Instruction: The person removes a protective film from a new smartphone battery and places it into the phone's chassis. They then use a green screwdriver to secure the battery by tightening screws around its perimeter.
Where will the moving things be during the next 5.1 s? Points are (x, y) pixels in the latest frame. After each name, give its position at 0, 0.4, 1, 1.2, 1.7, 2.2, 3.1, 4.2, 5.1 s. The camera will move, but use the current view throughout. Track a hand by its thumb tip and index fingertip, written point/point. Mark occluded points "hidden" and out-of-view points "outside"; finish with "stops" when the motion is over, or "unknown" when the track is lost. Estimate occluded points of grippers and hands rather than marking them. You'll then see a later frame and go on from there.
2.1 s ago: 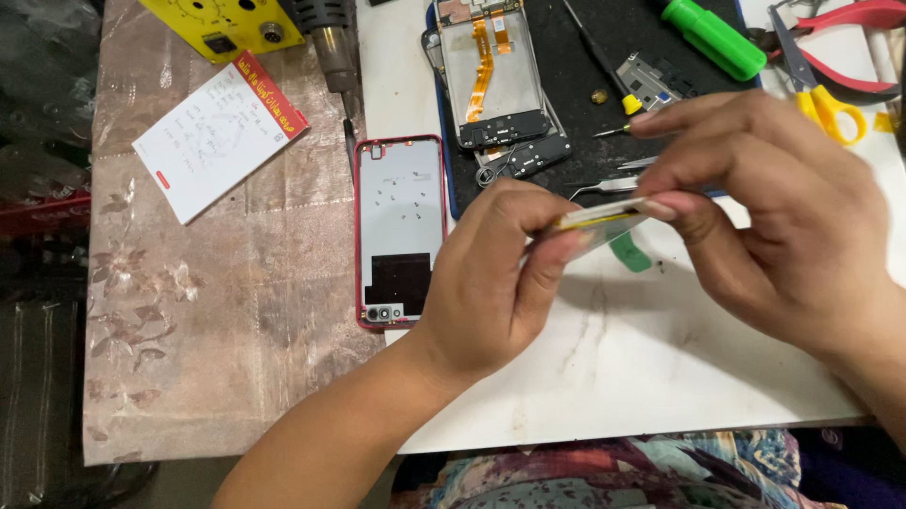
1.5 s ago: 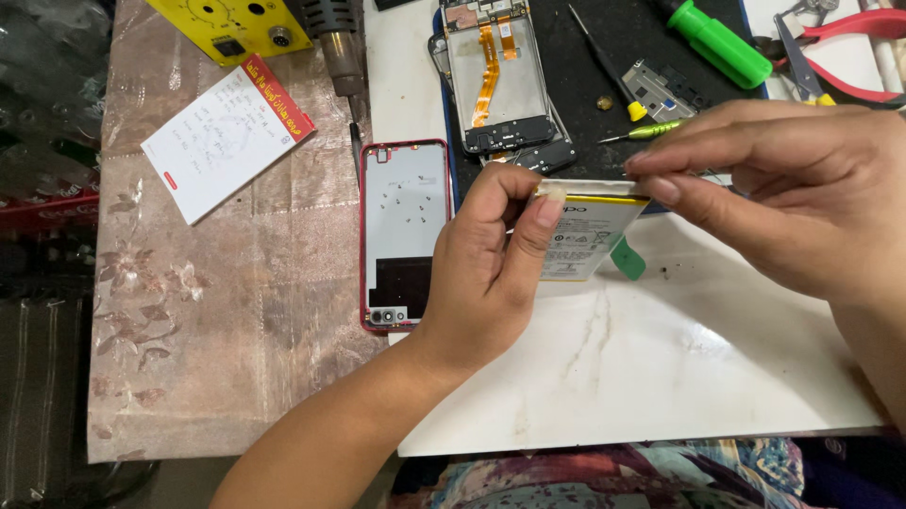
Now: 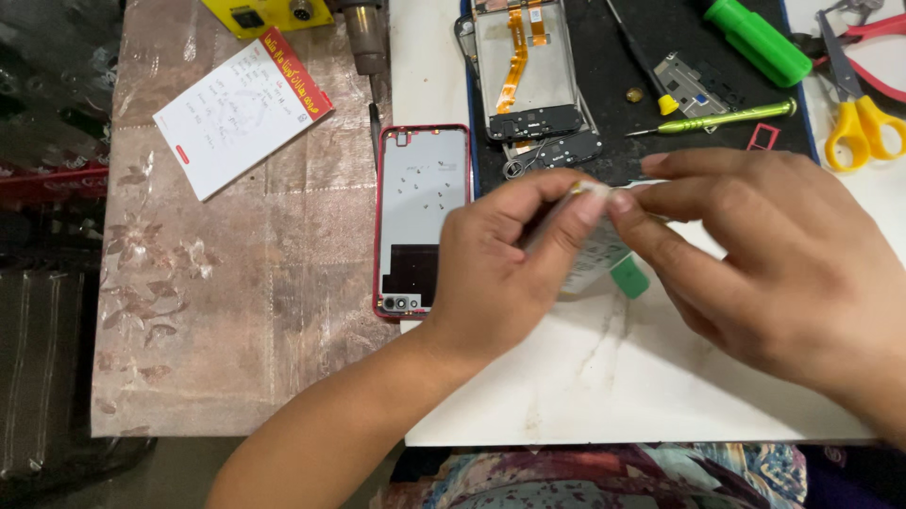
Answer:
white OPPO battery with green pull tab: (592, 243) (605, 233) (617, 237) (613, 238) (619, 242) (610, 253) (621, 259) (616, 262) (632, 271)
left hand: (598, 206)/(606, 200) (593, 211)/(586, 215) (603, 218)/(599, 212) (593, 211)/(591, 204) (599, 225)/(598, 214) (587, 240)/(577, 227) (604, 250)/(584, 245) (581, 274)/(595, 250) (558, 261)/(558, 187)
right hand: (676, 248)/(629, 206) (676, 207)/(668, 183) (668, 205)/(681, 192) (678, 206)/(665, 177) (694, 227)/(642, 202) (692, 256)/(628, 217) (696, 267)/(664, 232) (664, 280)/(653, 249) (649, 292)/(641, 185)

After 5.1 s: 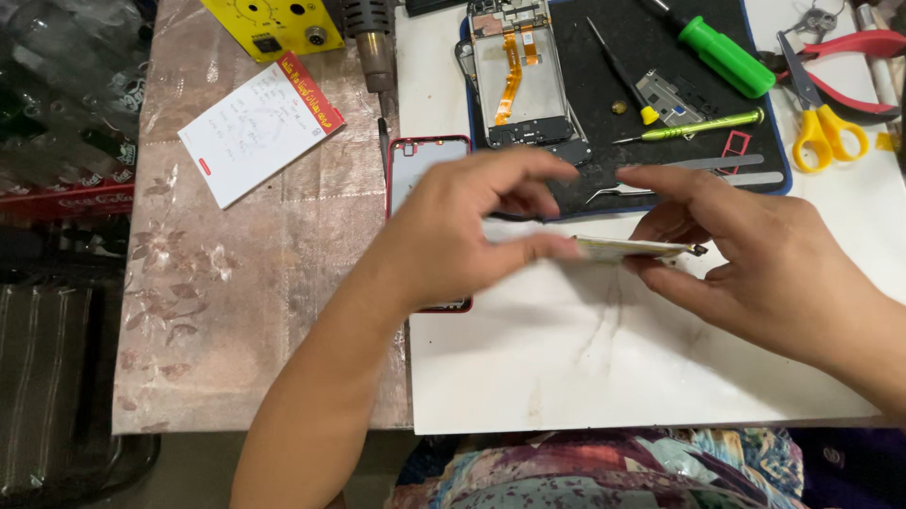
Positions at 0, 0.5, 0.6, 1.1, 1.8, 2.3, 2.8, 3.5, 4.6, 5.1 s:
white OPPO battery with green pull tab: (630, 250) (633, 260) (617, 289) (595, 287) (580, 280) stops
phone chassis with motherboard and cameras: (518, 64) (518, 64) (518, 64) (518, 64) (518, 64) (518, 64) (518, 64) (526, 58) (521, 51) (510, 43)
left hand: (564, 239)/(564, 175) (408, 68)/(405, 51) (422, 74)/(418, 55) (438, 84)/(434, 65) (450, 96)/(448, 75) (409, 92)/(401, 68) (454, 89)/(458, 65) (475, 109)/(471, 86) (496, 122)/(494, 68) (489, 121)/(480, 72)
right hand: (645, 276)/(637, 178) (652, 273)/(650, 173) (636, 293)/(625, 193) (599, 296)/(589, 210) (635, 389)/(588, 339) (635, 386)/(598, 347) (637, 95)/(624, 63) (570, 74)/(584, 76) (615, 56)/(628, 40) (624, 63)/(603, 21)

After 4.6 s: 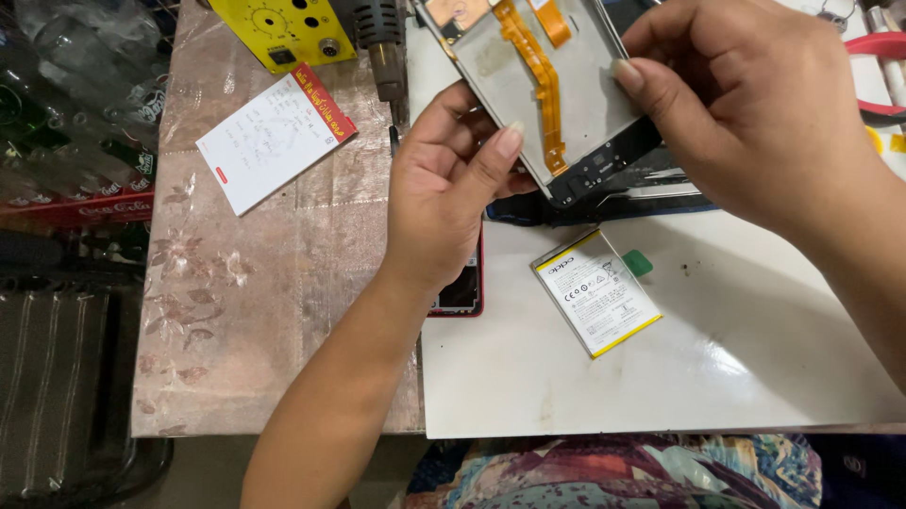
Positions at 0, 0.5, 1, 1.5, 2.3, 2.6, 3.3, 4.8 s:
phone chassis with motherboard and cameras: (535, 64) (526, 57) (447, 72) (408, 65) (414, 65) (414, 64) (393, 59) (504, 101)
spare phone frame with orange flex cable: (561, 161) (561, 161) (561, 161) (561, 161) (561, 161) (561, 161) (531, 133) hidden
small metal ring with SIM ejector pin: hidden hidden hidden (513, 182) (634, 117) (659, 142) stops
left hand: (510, 133)/(507, 79) (503, 133)/(494, 85) (426, 104)/(436, 77) (389, 99)/(393, 69) (397, 102)/(401, 70) (397, 102)/(401, 70) (374, 97)/(380, 72) (508, 134)/(515, 114)
right hand: (630, 67)/(643, 51) (640, 75)/(618, 33) (601, 107)/(592, 90) (553, 201)/(519, 180) (662, 103)/(645, 97) (674, 113)/(643, 102) (519, 140)/(573, 78) (656, 177)/(631, 151)

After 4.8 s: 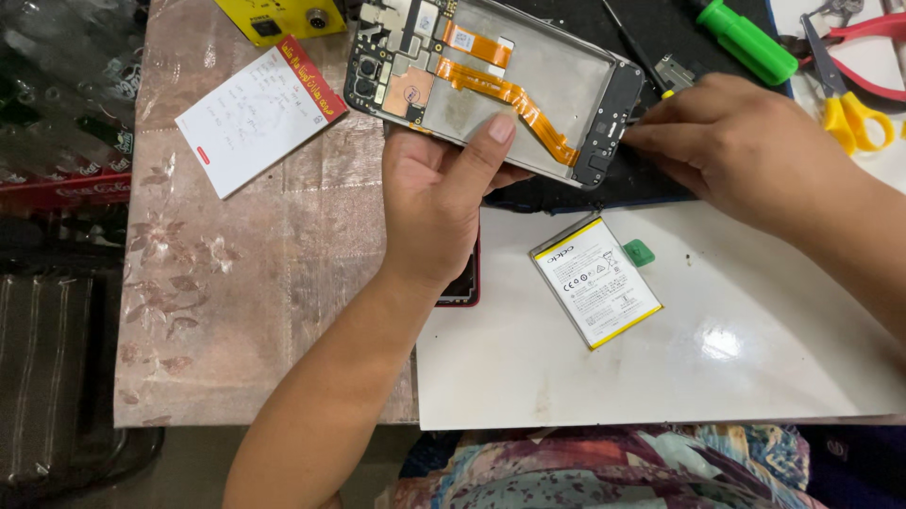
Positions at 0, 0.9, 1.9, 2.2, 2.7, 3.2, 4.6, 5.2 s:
white OPPO battery with green pull tab: (596, 281) (596, 281) (703, 157) (645, 170) (637, 174) (624, 176) (612, 202) (630, 252)
phone chassis with motherboard and cameras: (493, 88) (513, 98) (523, 135) (528, 141) (568, 145) (581, 151) (587, 176) (610, 220)
left hand: (498, 124)/(506, 100) (465, 122)/(512, 94) (549, 166)/(547, 139) (542, 160)/(554, 146) (578, 191)/(592, 156) (600, 214)/(606, 166) (592, 220)/(605, 181) (625, 247)/(640, 217)
right hand: (657, 165)/(631, 138) (583, 350)/(611, 217) (720, 197)/(740, 120) (670, 205)/(684, 121) (662, 211)/(681, 126) (648, 213)/(681, 127) (685, 211)/(681, 167) (703, 189)/(709, 155)

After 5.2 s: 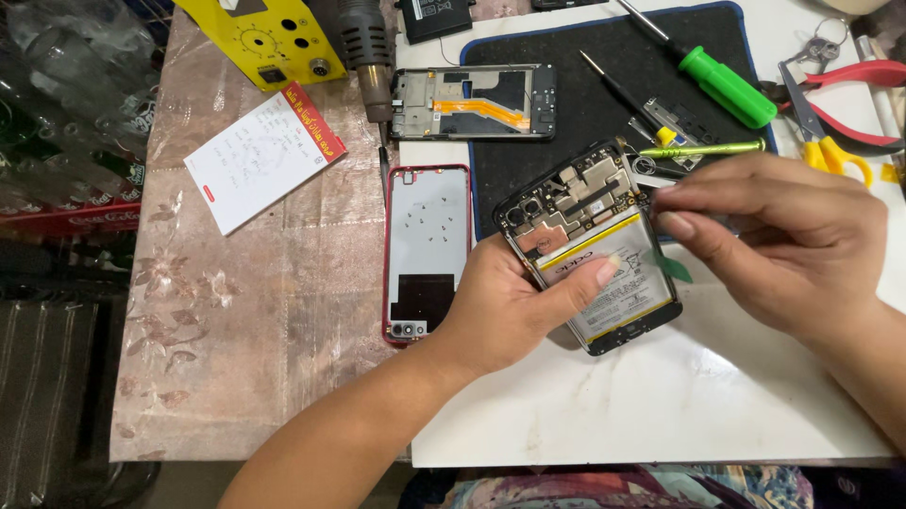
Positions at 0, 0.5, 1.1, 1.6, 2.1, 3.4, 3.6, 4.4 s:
left hand: (602, 272)/(616, 245) (609, 276)/(621, 249) (618, 284)/(626, 257) (624, 290)/(630, 270) (606, 271)/(617, 276) (582, 248)/(595, 267) (575, 232)/(586, 252) (585, 255)/(585, 269)
right hand: (672, 220)/(676, 190) (664, 221)/(668, 200) (668, 216)/(682, 195) (654, 232)/(672, 211) (646, 236)/(649, 213) (630, 281)/(642, 181) (603, 338)/(617, 179) (595, 345)/(600, 190)

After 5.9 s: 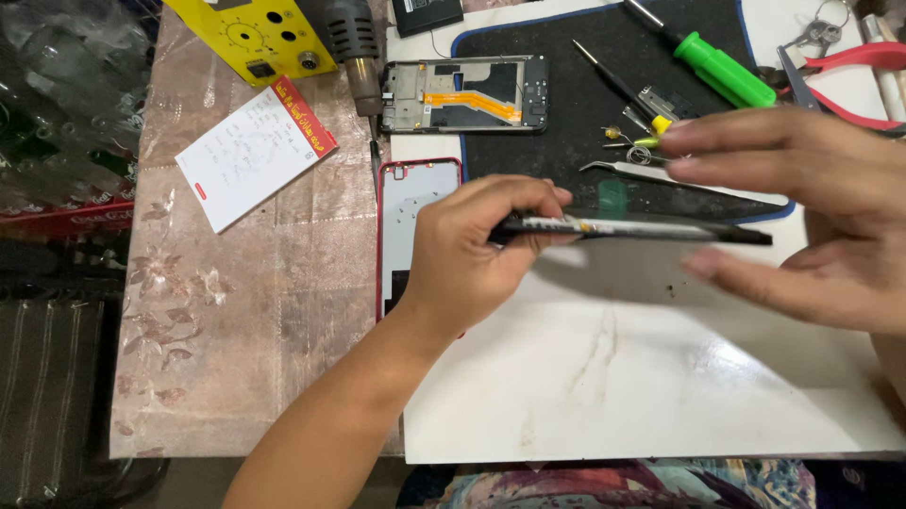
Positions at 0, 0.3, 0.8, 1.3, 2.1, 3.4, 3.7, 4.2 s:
phone chassis with motherboard and cameras: (630, 230) (617, 217) (608, 208) stops
right hand: (697, 245)/(692, 164) (733, 154)/(735, 144) (638, 197)/(625, 178) (593, 186)/(585, 176) (593, 184)/(582, 172) stops

